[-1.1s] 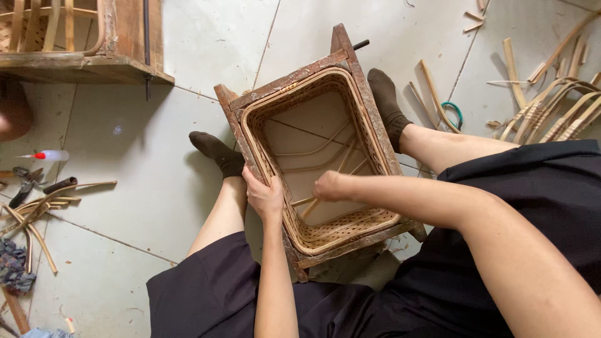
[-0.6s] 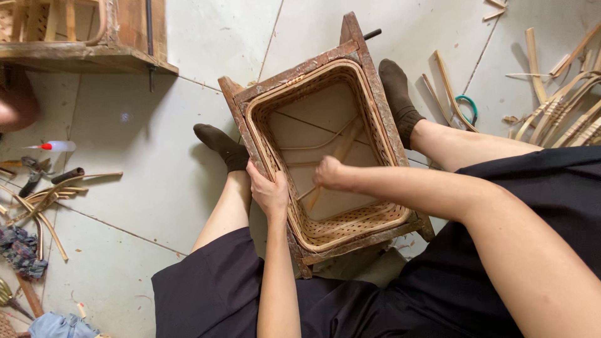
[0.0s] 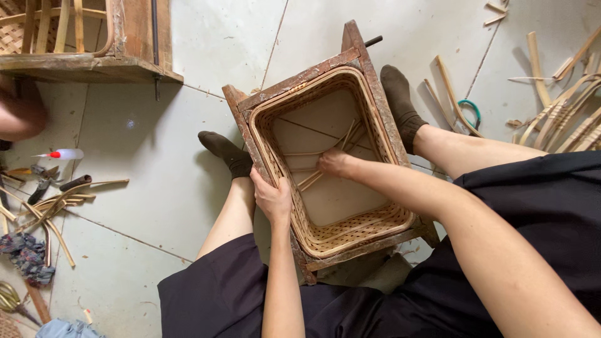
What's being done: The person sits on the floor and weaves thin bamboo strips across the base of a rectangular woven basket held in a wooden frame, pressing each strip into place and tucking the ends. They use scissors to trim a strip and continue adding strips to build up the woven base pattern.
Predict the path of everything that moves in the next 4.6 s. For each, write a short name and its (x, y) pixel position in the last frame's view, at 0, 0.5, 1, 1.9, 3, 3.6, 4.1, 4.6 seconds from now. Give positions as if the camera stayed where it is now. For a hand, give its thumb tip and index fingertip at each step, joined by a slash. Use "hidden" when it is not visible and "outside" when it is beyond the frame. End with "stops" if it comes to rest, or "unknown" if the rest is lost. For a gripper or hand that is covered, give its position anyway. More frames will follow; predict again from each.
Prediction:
wooden frame holding woven basket: (329, 160) (331, 161) (325, 164) (330, 154) (327, 157) (329, 159) (326, 160) (293, 161)
bunch of bamboo strips: (329, 160) (331, 161) (328, 159) (376, 108) (480, 93) stops
left hand: (279, 179)/(252, 165) (281, 181)/(255, 164) (276, 177)/(249, 162) (379, 185)/(354, 177) (426, 217)/(386, 202) (357, 179)/(333, 171) (331, 170)/(306, 158) (339, 256)/(333, 225)
right hand: (328, 171)/(328, 167) (325, 167)/(325, 164) (321, 174)/(321, 169) (384, 110)/(379, 104) (355, 154)/(378, 141) (344, 62)/(345, 60) (351, 75)/(346, 68) (528, 137)/(527, 134)

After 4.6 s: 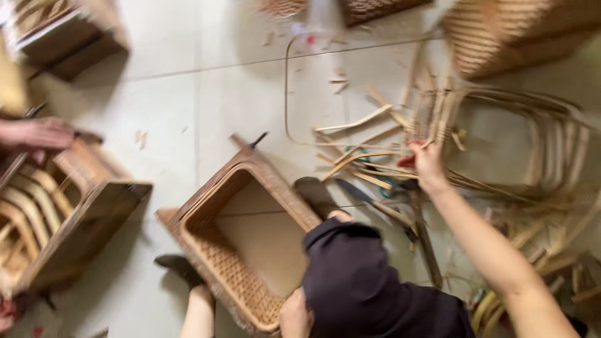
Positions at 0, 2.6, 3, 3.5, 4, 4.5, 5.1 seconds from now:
wooden frame holding woven basket: (249, 239) (257, 268) (260, 258) (272, 262) (296, 264) (306, 260) (305, 256)
black metal socket wrench: hidden (371, 198) (298, 157) (283, 152) (288, 144) (292, 136) (285, 135)
left hand: (323, 310)/(307, 282) (210, 327)/(200, 307) (174, 258)/(181, 258) (195, 253)/(202, 253) (204, 240)/(211, 244) (206, 232)/(213, 245) (201, 227)/(194, 231)
right hand: (412, 142)/(411, 140) (386, 209)/(382, 203) (297, 161)/(294, 151) (269, 176)/(271, 172) (274, 177)/(281, 173) (269, 167)/(268, 156) (310, 175)/(286, 164)

